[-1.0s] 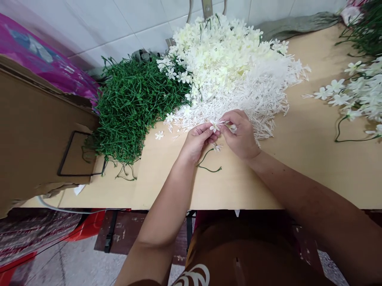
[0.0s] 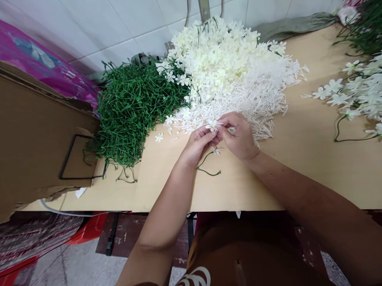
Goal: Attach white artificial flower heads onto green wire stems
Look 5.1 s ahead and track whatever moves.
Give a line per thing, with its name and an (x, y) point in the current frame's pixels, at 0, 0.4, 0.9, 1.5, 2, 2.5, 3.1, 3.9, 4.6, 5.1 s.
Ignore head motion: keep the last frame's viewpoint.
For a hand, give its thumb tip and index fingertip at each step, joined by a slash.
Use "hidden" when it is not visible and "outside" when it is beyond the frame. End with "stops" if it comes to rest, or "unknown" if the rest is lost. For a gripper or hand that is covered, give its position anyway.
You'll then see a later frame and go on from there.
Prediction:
green forked stem with a white blossom: (198, 168) (198, 168) (198, 168) (198, 168) (198, 168) (198, 168) (198, 168) (204, 163) (207, 153) (203, 156)
white flower head: (213, 126) (213, 128) (215, 127) (212, 131) (214, 130) (214, 132) (213, 133) (219, 130) (219, 127) (211, 136)
white plastic stamen: (220, 123) (219, 125) (220, 125) (217, 128) hidden hidden hidden hidden hidden (217, 132)
left hand: (222, 131)/(219, 133) (221, 136)/(219, 136) (222, 128)/(218, 135) (216, 129)/(212, 133) (216, 129)/(211, 134) (217, 130)/(210, 135) (218, 133)/(212, 137) (213, 164)/(211, 163) (207, 135)/(202, 134) (210, 139)/(205, 144)
right hand: (219, 126)/(219, 128) (219, 127)/(218, 130) (221, 127)/(219, 128) (214, 130)/(216, 131) (213, 124)/(218, 126) (210, 135)/(217, 133) (209, 137)/(217, 133) (214, 133)/(221, 130) (214, 131)/(220, 129) (205, 139)/(214, 137)

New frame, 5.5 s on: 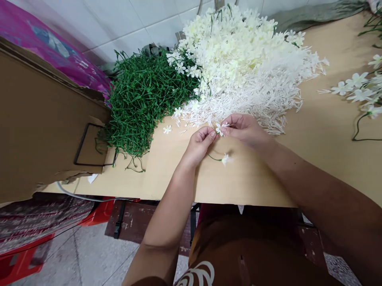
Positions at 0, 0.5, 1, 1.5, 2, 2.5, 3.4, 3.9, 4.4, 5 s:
green forked stem with a white blossom: (209, 155) (209, 156) (208, 157) (206, 157) (211, 153) (209, 151) (211, 145) stops
white plastic stamen: (226, 125) (224, 129) (222, 132) (222, 130) (224, 127) hidden hidden hidden hidden hidden
left hand: (221, 131)/(214, 138) (221, 128)/(211, 139) (219, 130)/(211, 139) (220, 131)/(212, 139) (222, 128)/(218, 141) (220, 129)/(217, 139) (221, 126)/(215, 128) stops
right hand: (215, 131)/(223, 130) (214, 134)/(223, 133) (210, 140)/(221, 135) (213, 140)/(221, 135) (217, 133)/(224, 131) (217, 131)/(222, 133) (215, 132)/(224, 128) (213, 130)/(220, 129) (213, 131)/(219, 129) (214, 134)/(217, 130)

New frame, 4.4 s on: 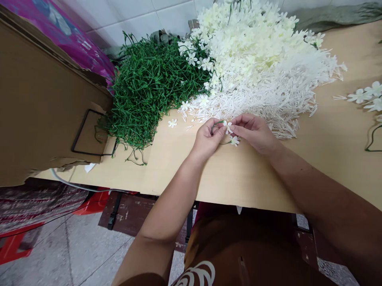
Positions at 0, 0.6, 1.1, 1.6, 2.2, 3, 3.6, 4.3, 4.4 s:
white plastic stamen: hidden hidden hidden hidden (236, 131) (235, 131) (232, 135) (230, 136) (229, 136)
left hand: (234, 126)/(223, 126) (235, 126)/(224, 128) (236, 124)/(227, 130) (230, 117)/(224, 134) (230, 119)/(224, 136) (232, 121)/(224, 136) (232, 123)/(225, 140) (236, 120)/(227, 136) (236, 121)/(226, 137)
right hand: (225, 128)/(230, 127) (225, 132)/(228, 129) (227, 130)/(231, 130) (233, 127)/(236, 128) (232, 127)/(238, 128) (227, 130)/(232, 131) (226, 133)/(232, 134) (229, 131)/(233, 131) (228, 132)/(233, 131)

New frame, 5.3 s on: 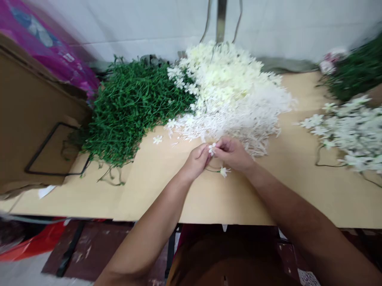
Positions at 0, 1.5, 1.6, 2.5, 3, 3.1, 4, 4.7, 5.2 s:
green forked wire stem: hidden hidden hidden (215, 133) (223, 146) (222, 147) (203, 151) (209, 171) (209, 171)
white flower head: hidden hidden hidden hidden (215, 155) (215, 155) hidden hidden (218, 143)
left hand: (219, 144)/(210, 156) (211, 142)/(214, 147) (212, 141)/(213, 148) (208, 140)/(207, 130) (219, 149)/(222, 141) (213, 143)/(216, 141) (217, 143)/(214, 143) stops

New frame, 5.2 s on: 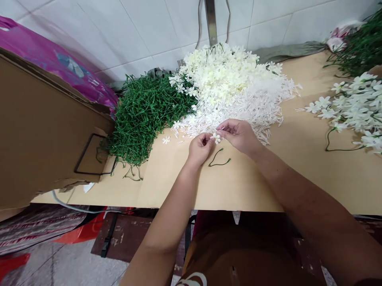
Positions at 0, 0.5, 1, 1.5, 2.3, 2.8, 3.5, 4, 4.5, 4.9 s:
green forked wire stem: (211, 164) (211, 164) (211, 164) (211, 164) (211, 164) (217, 163) (210, 146) (210, 145) (209, 145) (210, 149)
left hand: (216, 138)/(213, 141) (214, 135)/(210, 140) (215, 136)/(211, 140) (218, 136)/(213, 139) (216, 134)/(211, 136) (224, 152)/(218, 150) (216, 139)/(213, 141) (217, 137)/(210, 142) (216, 136)/(209, 143) (216, 140)/(208, 145)
right hand: (217, 132)/(218, 133) (217, 135)/(216, 136) (218, 136)/(217, 137) (217, 137)/(218, 137) (207, 141)/(215, 133) (213, 137)/(219, 137) (213, 139)/(219, 138) (210, 141)/(219, 138) (208, 140)/(217, 139) (205, 143)/(216, 142)

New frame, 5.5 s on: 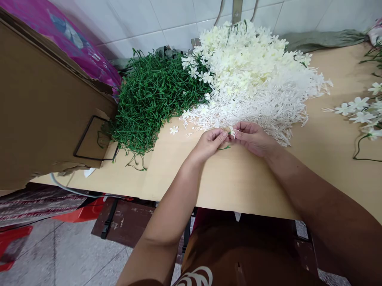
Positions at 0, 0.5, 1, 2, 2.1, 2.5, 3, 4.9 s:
green forked wire stem: (224, 145) (225, 144) (225, 144) (225, 146) (225, 146) (225, 147) (224, 146) (226, 162)
left hand: (233, 131)/(226, 142) (235, 132)/(228, 142) (235, 132)/(228, 141) (235, 134)/(226, 143) (234, 134)/(226, 143) (236, 134)/(224, 144) (235, 134)/(228, 144) (229, 141)/(232, 141)
right hand: (233, 134)/(234, 134) (231, 135)/(235, 133) (233, 137)/(236, 134) (229, 141)/(236, 138) (228, 141)/(236, 138) (225, 142)/(236, 137) (230, 139)/(236, 138) (188, 117)/(187, 115)

